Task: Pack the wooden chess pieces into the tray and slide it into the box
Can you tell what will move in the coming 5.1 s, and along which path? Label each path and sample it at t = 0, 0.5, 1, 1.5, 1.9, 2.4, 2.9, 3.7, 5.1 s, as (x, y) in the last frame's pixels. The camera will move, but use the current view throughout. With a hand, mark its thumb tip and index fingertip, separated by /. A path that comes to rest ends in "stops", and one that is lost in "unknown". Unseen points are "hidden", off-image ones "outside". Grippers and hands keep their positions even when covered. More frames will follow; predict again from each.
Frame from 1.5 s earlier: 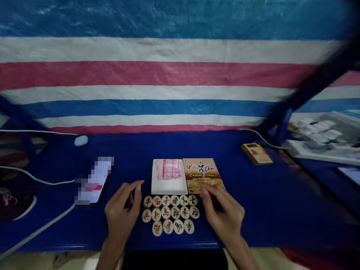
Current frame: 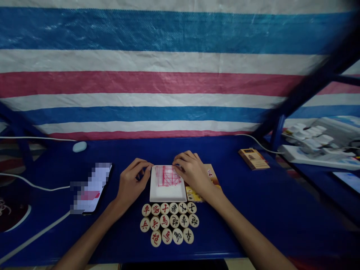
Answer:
left hand: (150, 168)/(154, 168) (152, 170)/(155, 170) (157, 173)/(155, 157) (159, 175)/(158, 181) (158, 175)/(157, 183) (157, 173)/(157, 179) (156, 172)/(156, 175) (157, 173)/(157, 178) (157, 172)/(156, 178)
right hand: (176, 165)/(174, 166) (174, 165)/(173, 167) (179, 165)/(175, 165) (182, 176)/(181, 179) (180, 177)/(179, 177) (181, 174)/(186, 183) (182, 173)/(183, 178) (182, 173)/(186, 181) (181, 175)/(186, 182)

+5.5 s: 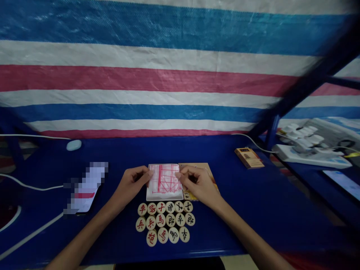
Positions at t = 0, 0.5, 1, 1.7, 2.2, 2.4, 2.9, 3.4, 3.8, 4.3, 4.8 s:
folded red-lined chessboard sheet: (165, 178) (166, 177) (165, 177) (152, 171) (153, 173) (153, 172) (158, 173) (162, 175) (164, 177) stops
left hand: (154, 172)/(150, 185) (154, 172)/(150, 183) (153, 171)/(150, 182) (142, 166)/(138, 173) (144, 166)/(140, 174) (143, 167)/(140, 174) (148, 168)/(145, 176) (152, 170)/(147, 179) (154, 172)/(152, 177) (154, 174)/(151, 179) (146, 177)/(152, 175)

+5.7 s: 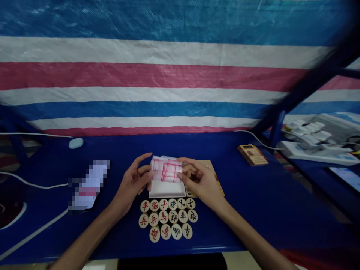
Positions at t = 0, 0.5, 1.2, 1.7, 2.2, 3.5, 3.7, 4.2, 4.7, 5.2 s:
folded red-lined chessboard sheet: (167, 170) (166, 168) (168, 165) (167, 177) (168, 175) (167, 176) (167, 177) (167, 177) (166, 168) (166, 171)
left hand: (155, 172)/(151, 155) (156, 175)/(155, 170) (155, 172)/(156, 172) (154, 172)/(152, 159) (156, 175)/(155, 176) (154, 173)/(154, 179) (155, 174)/(154, 180) (155, 174)/(154, 180) (150, 170)/(157, 174) (157, 177)/(156, 173)
right hand: (180, 175)/(178, 161) (177, 177)/(178, 159) (183, 171)/(180, 172) (180, 175)/(177, 174) (181, 173)/(179, 162) (180, 172)/(180, 178) (179, 173)/(181, 181) (179, 174)/(184, 183) (185, 171)/(178, 173) (180, 174)/(182, 155)

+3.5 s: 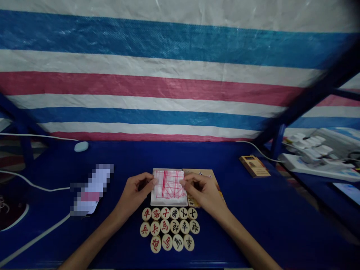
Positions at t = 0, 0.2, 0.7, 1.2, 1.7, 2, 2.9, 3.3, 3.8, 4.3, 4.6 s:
folded red-lined chessboard sheet: (169, 184) (169, 184) (169, 185) (169, 176) (169, 179) (168, 183) stops
wooden chess piece, red cannon: (156, 244) (156, 244) (156, 244) (156, 244) (156, 244) (156, 244) (156, 244) (156, 244) (155, 243) (157, 245) (166, 213)
wooden chess piece, black soldier: (189, 242) (189, 242) (189, 242) (189, 242) (189, 242) (189, 242) (189, 242) (189, 242) (188, 242) (190, 237) (182, 210)
left hand: (157, 181)/(156, 187) (157, 181)/(156, 187) (158, 181)/(156, 188) (153, 177)/(159, 181) (160, 184)/(159, 181) (155, 183)/(158, 185) (147, 174)/(152, 173) (137, 207)/(142, 200) (149, 252)/(154, 250) (153, 244)/(156, 245) (164, 221)/(165, 219)
right hand: (182, 181)/(182, 187) (181, 181)/(183, 189) (181, 183)/(186, 192) (187, 179)/(180, 181) (182, 183)/(184, 164) (185, 186)/(180, 184) (189, 180)/(179, 177) (206, 217)/(201, 209) (193, 255)/(191, 246) (195, 244)/(193, 240) (184, 220)/(185, 217)

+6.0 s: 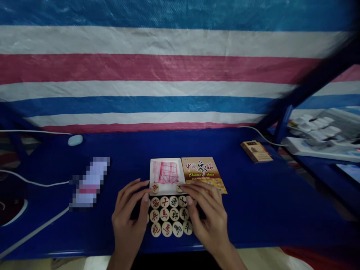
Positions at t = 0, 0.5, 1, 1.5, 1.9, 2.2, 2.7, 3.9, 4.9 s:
wooden chess piece, red soldier: (144, 218) (144, 218) (144, 220) (163, 200) (165, 201) (164, 201) (165, 200) (159, 188) (160, 188)
wooden chess piece, black cannon: (194, 214) (194, 214) (196, 214) (175, 203) (176, 201) (176, 201) (176, 200) (172, 186) hidden
left hand: (145, 197)/(152, 191) (137, 224)/(136, 214) (139, 227)/(142, 223) (160, 208)/(161, 202) (159, 209)/(161, 208) (159, 210)/(161, 210) (160, 209)/(161, 208) (154, 187)/(159, 181) (152, 189)/(157, 187)
right hand: (191, 199)/(183, 189) (201, 225)/(201, 212) (202, 224)/(200, 217) (179, 213)/(179, 208) (180, 211)/(181, 210) (181, 211)/(182, 212) (181, 210)/(181, 210) (179, 190)/(175, 188) (178, 201)/(166, 191)

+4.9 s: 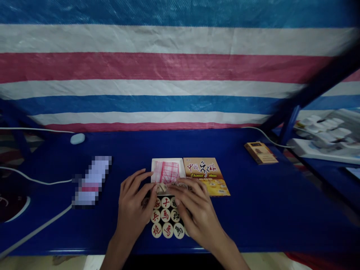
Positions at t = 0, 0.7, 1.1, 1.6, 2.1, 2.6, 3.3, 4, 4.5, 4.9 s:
wooden chess piece, red horse: (168, 230) (168, 230) (168, 230) (168, 230) (168, 230) (169, 236) (165, 197) (164, 198) (164, 198) (155, 185)
wooden chess piece, black horse: (179, 231) (179, 231) (179, 231) (179, 231) (179, 231) (180, 234) (176, 198) (175, 198) (175, 198) (182, 183)
left hand: (153, 189)/(158, 187) (149, 188)/(156, 186) (154, 189)/(159, 186) (140, 202)/(146, 195) (155, 237)/(158, 232) (163, 239)/(170, 235) (161, 205)/(162, 206) (160, 206)/(161, 207) (162, 206)/(162, 208) (153, 193)/(154, 187)
right hand: (180, 202)/(167, 190) (174, 205)/(163, 189) (178, 203)/(168, 186) (203, 210)/(197, 202) (188, 238)/(187, 229) (186, 242)/(182, 237) (181, 207)/(180, 206) (182, 209)/(179, 207) (181, 209)/(178, 207) (186, 191)/(185, 188)

